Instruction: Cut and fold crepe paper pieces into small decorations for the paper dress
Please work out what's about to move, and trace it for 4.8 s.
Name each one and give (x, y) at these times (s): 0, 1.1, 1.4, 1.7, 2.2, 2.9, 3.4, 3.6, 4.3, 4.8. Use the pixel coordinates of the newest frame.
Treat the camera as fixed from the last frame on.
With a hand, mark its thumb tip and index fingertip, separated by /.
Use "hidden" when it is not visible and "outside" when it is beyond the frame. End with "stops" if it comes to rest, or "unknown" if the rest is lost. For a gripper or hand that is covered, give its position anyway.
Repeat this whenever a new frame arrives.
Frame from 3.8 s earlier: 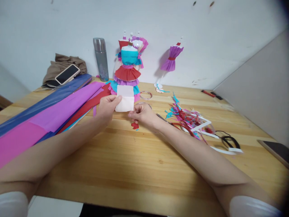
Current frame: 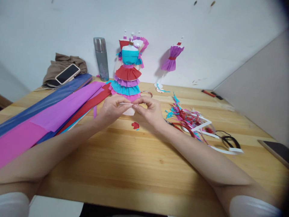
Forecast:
white crepe paper piece: (129, 109) (130, 109) (132, 99) (127, 100) (130, 102) (131, 104) (132, 106) (131, 108) (132, 110) (133, 110)
left hand: (132, 103)/(131, 107) (129, 103)/(126, 104) (126, 93)/(125, 103) (133, 103)/(131, 107) (135, 107)/(133, 110) (133, 102)/(130, 108) (133, 108)/(130, 111) (134, 109)/(131, 111) (131, 102)/(130, 105) (135, 104)/(134, 106)
right hand: (132, 104)/(133, 107) (131, 103)/(137, 106) (137, 100)/(137, 104) (134, 109)/(129, 111) (131, 106)/(132, 102) (132, 104)/(137, 106) (139, 99)/(137, 101) (134, 104)/(135, 107) (133, 104)/(135, 107) (134, 101)/(137, 105)

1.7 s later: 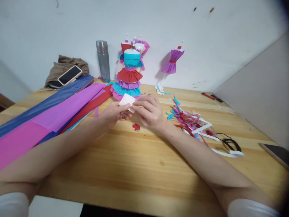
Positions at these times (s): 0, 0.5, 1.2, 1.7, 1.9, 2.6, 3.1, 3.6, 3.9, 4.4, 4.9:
white crepe paper piece: (128, 102) (131, 104) (132, 106) (133, 108) (132, 109) (133, 111) (135, 111) (133, 110) (133, 110) (131, 111) (131, 112)
left hand: (135, 105)/(133, 108) (136, 109)/(134, 112) (134, 103)/(131, 109) (134, 109)/(131, 112) (135, 111)/(132, 112) (133, 103)/(131, 106) (137, 106)/(135, 108) (135, 115)/(135, 111) (135, 110)/(130, 111) (135, 107)/(132, 109) (138, 111)/(135, 110)
right hand: (135, 111)/(130, 112) (132, 107)/(133, 103) (133, 105)/(138, 107) (140, 101)/(138, 102) (135, 105)/(136, 109) (134, 106)/(136, 109) (136, 103)/(138, 107) (134, 102)/(138, 106) (131, 108)/(137, 108) (129, 109)/(135, 111) (132, 106)/(137, 109)

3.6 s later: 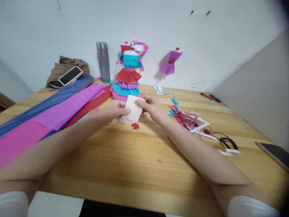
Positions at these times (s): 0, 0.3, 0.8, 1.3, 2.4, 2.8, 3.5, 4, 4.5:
white crepe paper piece: (132, 109) (132, 109) (131, 110) (131, 111) (131, 119) (131, 121) (133, 105) stops
left hand: (134, 114)/(135, 111) (134, 109)/(129, 111) (134, 106)/(132, 108) (137, 110)/(134, 109) (137, 120)/(135, 119) (136, 123)/(135, 122) (134, 107)/(134, 107) (133, 104)/(133, 100) (132, 105)/(134, 103)
right hand: (133, 102)/(137, 105) (130, 107)/(136, 107) (128, 108)/(134, 110) (131, 105)/(136, 108) (133, 113)/(138, 113) (132, 114)/(135, 115) (131, 104)/(139, 107) (137, 104)/(138, 102) (136, 102)/(140, 105)

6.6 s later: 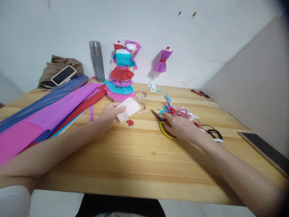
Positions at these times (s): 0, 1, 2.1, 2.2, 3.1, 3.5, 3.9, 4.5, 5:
white crepe paper piece: (128, 109) (130, 105) (132, 107) (132, 107) (135, 113) (135, 114) (135, 113) (136, 114) (132, 109)
scissors with yellow and red handles: (163, 122) (157, 119) (155, 119) (155, 119) (155, 120) (155, 120) (155, 120) (155, 120) (163, 115)
left hand: (129, 107)/(128, 109) (129, 103)/(128, 106) (132, 106)/(130, 109) (132, 106)/(130, 109) (137, 111)/(135, 113) (137, 112)/(135, 115) (137, 111)/(135, 114) (138, 112)/(136, 115) (134, 107)/(131, 109)
right hand: (166, 123)/(163, 118) (150, 124)/(147, 121) (143, 123)/(149, 124) (143, 123)/(149, 124) (146, 121)/(149, 125) (146, 121)/(150, 124) (145, 122)/(148, 124) (144, 120)/(150, 124) (152, 116)/(157, 118)

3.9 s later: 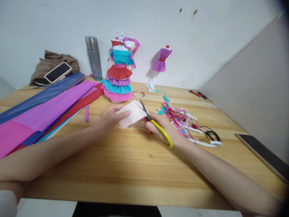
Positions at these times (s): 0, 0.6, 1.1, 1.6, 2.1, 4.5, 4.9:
white crepe paper piece: (132, 114) (133, 114) (129, 109) (127, 106) (128, 107) (128, 118) (129, 120)
scissors with yellow and red handles: (153, 122) (152, 121) (161, 116) (151, 129) (153, 130) (163, 121) (162, 122)
left hand: (134, 112)/(132, 114) (135, 113)/(133, 116) (131, 107)/(128, 110) (129, 104)/(126, 106) (130, 106)/(125, 108) (132, 112)/(132, 112) (133, 114)/(132, 114)
right hand: (143, 123)/(146, 125) (142, 122)/(147, 126) (149, 117)/(155, 119) (154, 130)/(150, 128) (159, 115)/(161, 119) (152, 127)/(156, 123) (152, 129)/(150, 124)

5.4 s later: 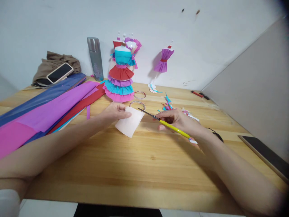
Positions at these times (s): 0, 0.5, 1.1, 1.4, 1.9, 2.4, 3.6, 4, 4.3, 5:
white crepe paper piece: (131, 122) (131, 116) (126, 106) (127, 109) (128, 107) (129, 102) (128, 104) (126, 107) (126, 105) (127, 108)
left hand: (135, 116)/(132, 116) (134, 110)/(132, 110) (127, 101)/(124, 103) (127, 105)/(122, 107) (128, 110)/(123, 111) (124, 106)/(119, 108) (127, 104)/(123, 105) (123, 101)/(124, 99) (125, 103)/(122, 102) (128, 105)/(128, 104)
right hand: (155, 128)/(155, 126) (163, 125)/(159, 123) (124, 102)/(130, 105) (126, 104)/(133, 108) (129, 104)/(134, 105) (131, 103)/(135, 104) (129, 102)/(133, 105) (131, 104)/(132, 102) (132, 101)/(133, 104) (130, 101)/(134, 105)

